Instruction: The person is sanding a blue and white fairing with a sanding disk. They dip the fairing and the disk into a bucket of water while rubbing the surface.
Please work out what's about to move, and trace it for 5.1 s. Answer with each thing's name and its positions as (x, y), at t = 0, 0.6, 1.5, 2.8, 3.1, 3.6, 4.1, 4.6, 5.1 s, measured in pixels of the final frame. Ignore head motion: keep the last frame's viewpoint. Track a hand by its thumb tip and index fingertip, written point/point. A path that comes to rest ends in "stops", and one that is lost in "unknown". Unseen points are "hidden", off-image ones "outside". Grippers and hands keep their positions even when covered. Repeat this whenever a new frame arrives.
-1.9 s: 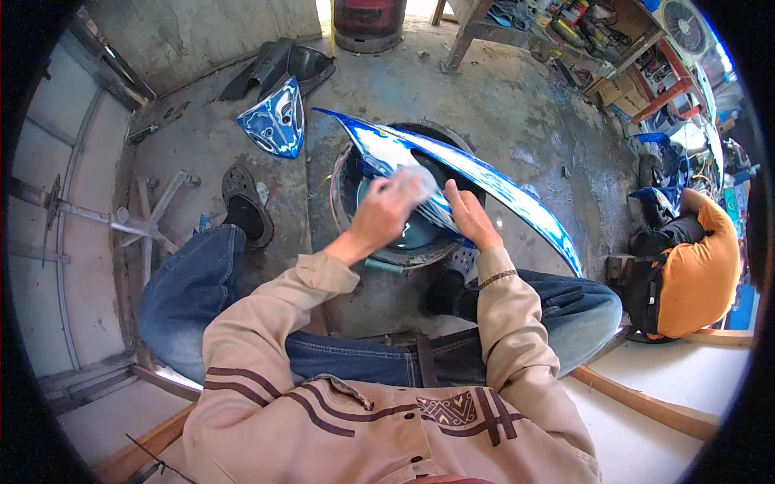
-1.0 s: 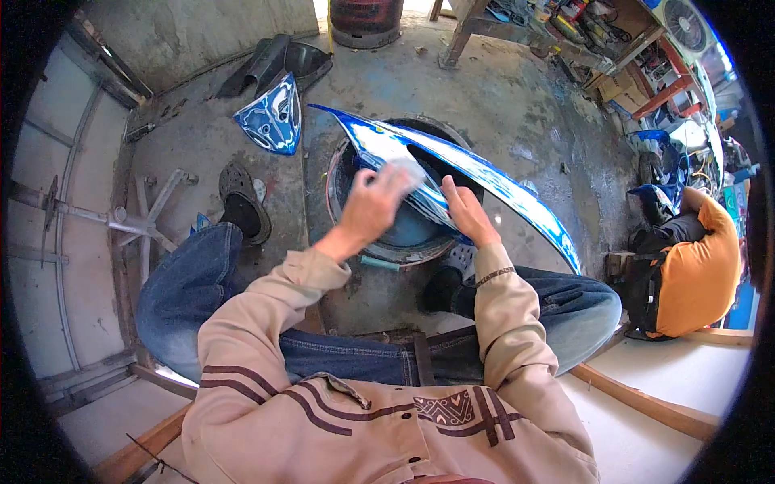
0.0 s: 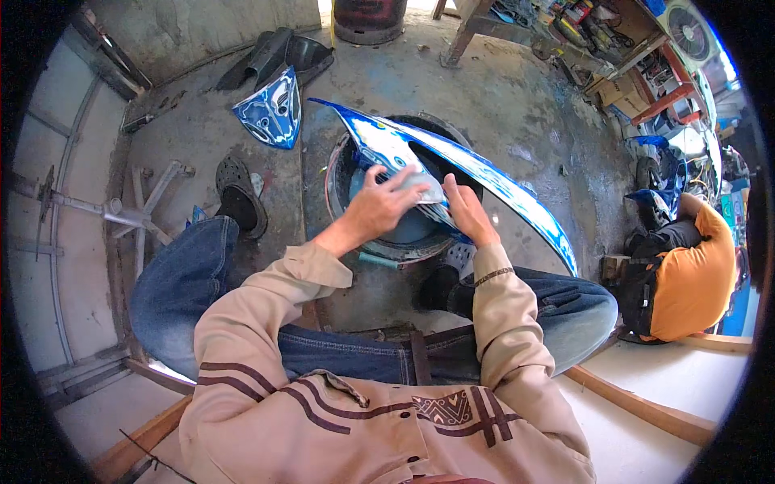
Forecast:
round sanding disk: (423, 189) (393, 147) (392, 158) (416, 189) (370, 149) (383, 158) (370, 149) (375, 151) (420, 193)
left hand: (404, 198)/(422, 186) (384, 156)/(394, 146) (394, 159)/(395, 139) (421, 214)/(434, 191) (390, 170)/(396, 149) (398, 176)/(404, 155) (387, 164)/(389, 144) (391, 175)/(398, 155) (422, 214)/(435, 191)

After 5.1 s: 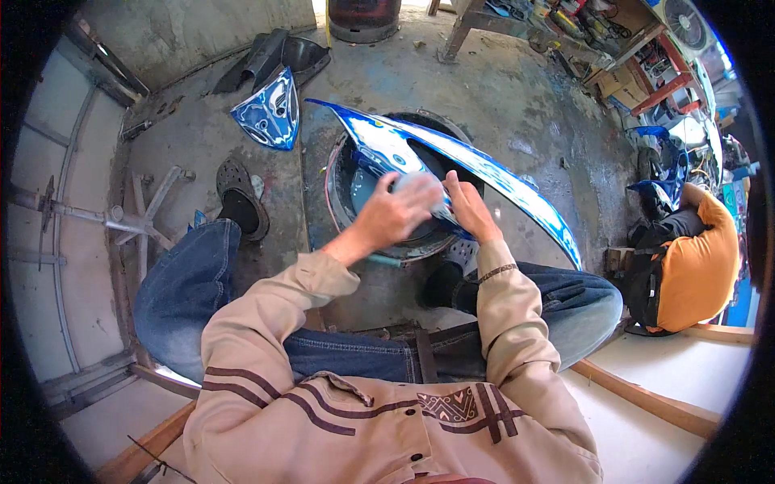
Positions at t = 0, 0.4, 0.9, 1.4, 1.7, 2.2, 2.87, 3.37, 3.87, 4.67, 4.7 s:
round sanding disk: (420, 190) (410, 179) (362, 145) (370, 145) (411, 175) (372, 151) (393, 165) (371, 149) (374, 150) (404, 174) (411, 182)
left hand: (423, 211)/(436, 187) (419, 204)/(428, 181) (378, 158)/(381, 139) (380, 164)/(388, 149) (420, 199)/(429, 178) (393, 172)/(396, 152) (405, 186)/(409, 163) (388, 169)/(392, 152) (388, 170)/(393, 152) (407, 188)/(410, 168) (415, 198)/(420, 177)

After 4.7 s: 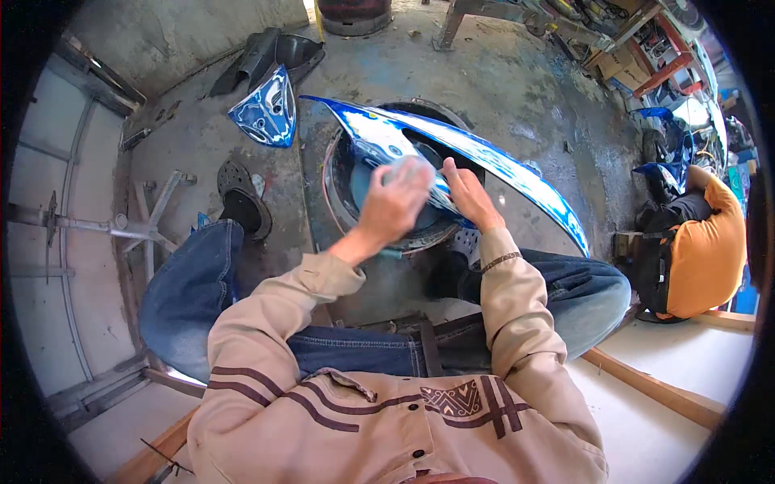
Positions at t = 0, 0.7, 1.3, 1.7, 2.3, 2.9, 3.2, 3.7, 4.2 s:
round sanding disk: (412, 172) (419, 181) (410, 172) (410, 177) (411, 178) (412, 179) (367, 145) (400, 168) (419, 183)
left hand: (416, 188)/(420, 167) (419, 198)/(427, 179) (415, 190)/(422, 172) (418, 193)/(418, 173) (419, 193)/(421, 174) (420, 197)/(421, 176) (379, 160)/(379, 142) (403, 184)/(405, 164) (420, 199)/(423, 179)

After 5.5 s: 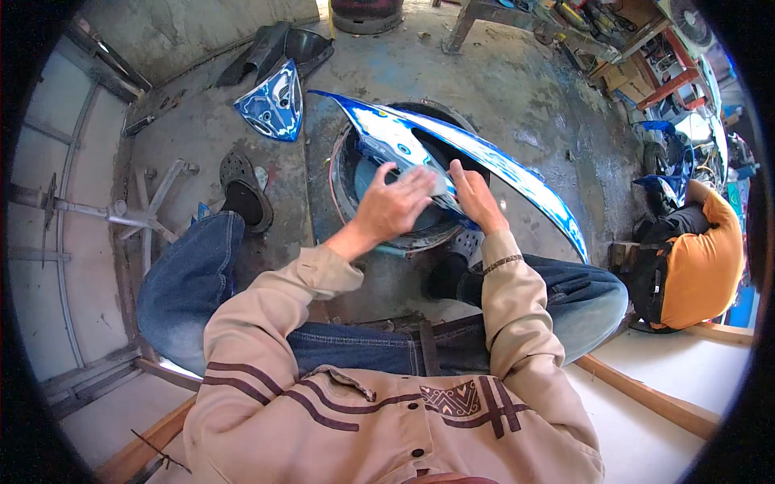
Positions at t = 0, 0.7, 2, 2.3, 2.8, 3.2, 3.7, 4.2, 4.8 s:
round sanding disk: (424, 181) (383, 146) (374, 145) (422, 175) (422, 177) (370, 140) (384, 143) (427, 183) (404, 154)
left hand: (424, 198)/(430, 180) (390, 163)/(394, 148) (388, 161)/(387, 145) (417, 190)/(423, 173) (422, 195)/(426, 178) (382, 154)/(381, 140) (387, 159)/(390, 144) (427, 203)/(433, 184) (410, 179)/(410, 162)
right hand: (452, 159)/(451, 190) (438, 169)/(451, 189) (443, 164)/(451, 189) stops

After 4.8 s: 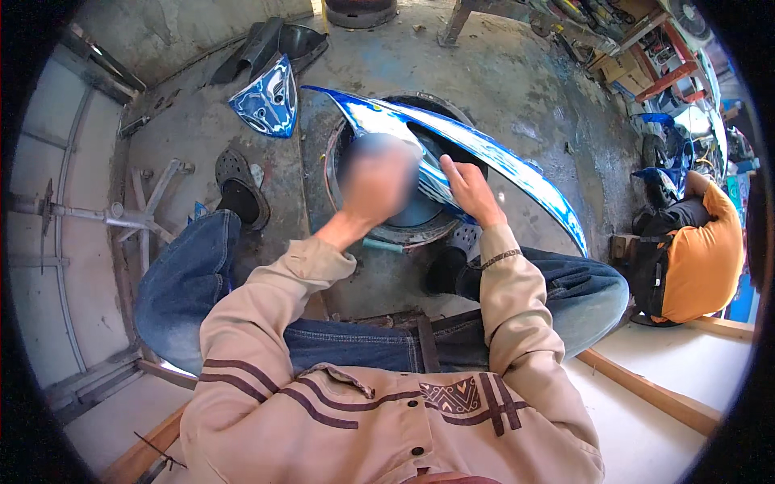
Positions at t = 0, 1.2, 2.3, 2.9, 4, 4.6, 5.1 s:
round sanding disk: (401, 148) (425, 169) (427, 168) (428, 168) (428, 168) (425, 173) (423, 164)
left hand: (407, 173)/(407, 156) (422, 186)/(428, 171) (421, 186)/(427, 172) (421, 187)/(428, 174) (422, 187)/(429, 171) (428, 196)/(436, 177) (421, 186)/(426, 164)

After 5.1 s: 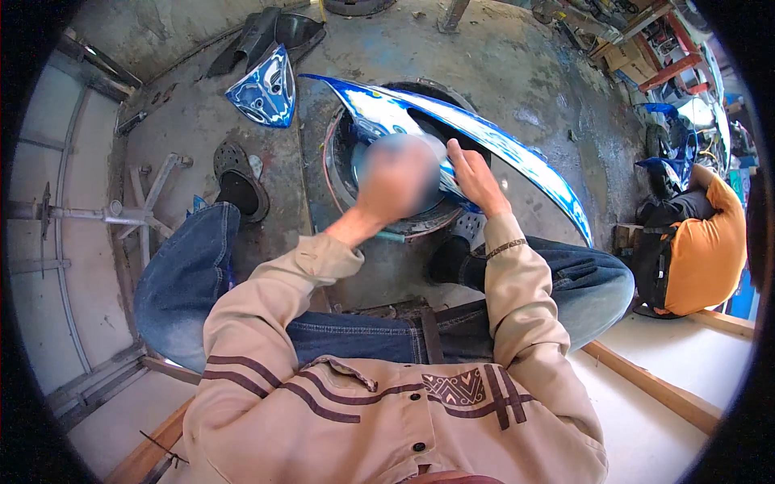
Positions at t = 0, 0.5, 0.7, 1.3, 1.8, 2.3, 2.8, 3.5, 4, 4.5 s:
round sanding disk: (426, 151) (409, 133) (438, 159) (425, 142) (438, 163) (435, 153) (403, 124) (404, 123) (424, 137) (425, 141)
left hand: (424, 174)/(430, 151) (413, 159)/(417, 138) (424, 175)/(436, 157) (414, 165)/(426, 144) (428, 180)/(437, 158) (428, 175)/(434, 153) (407, 150)/(409, 130) (407, 147)/(410, 127) (424, 165)/(426, 144) (427, 172)/(430, 149)
right hand: (450, 140)/(454, 172) (453, 139)/(454, 172) (455, 140)/(453, 172) (457, 138)/(451, 171) (453, 140)/(449, 167) (454, 139)/(453, 170) (451, 139)/(451, 170) (442, 144)/(448, 166) (439, 149)/(447, 165) (438, 151)/(444, 165)

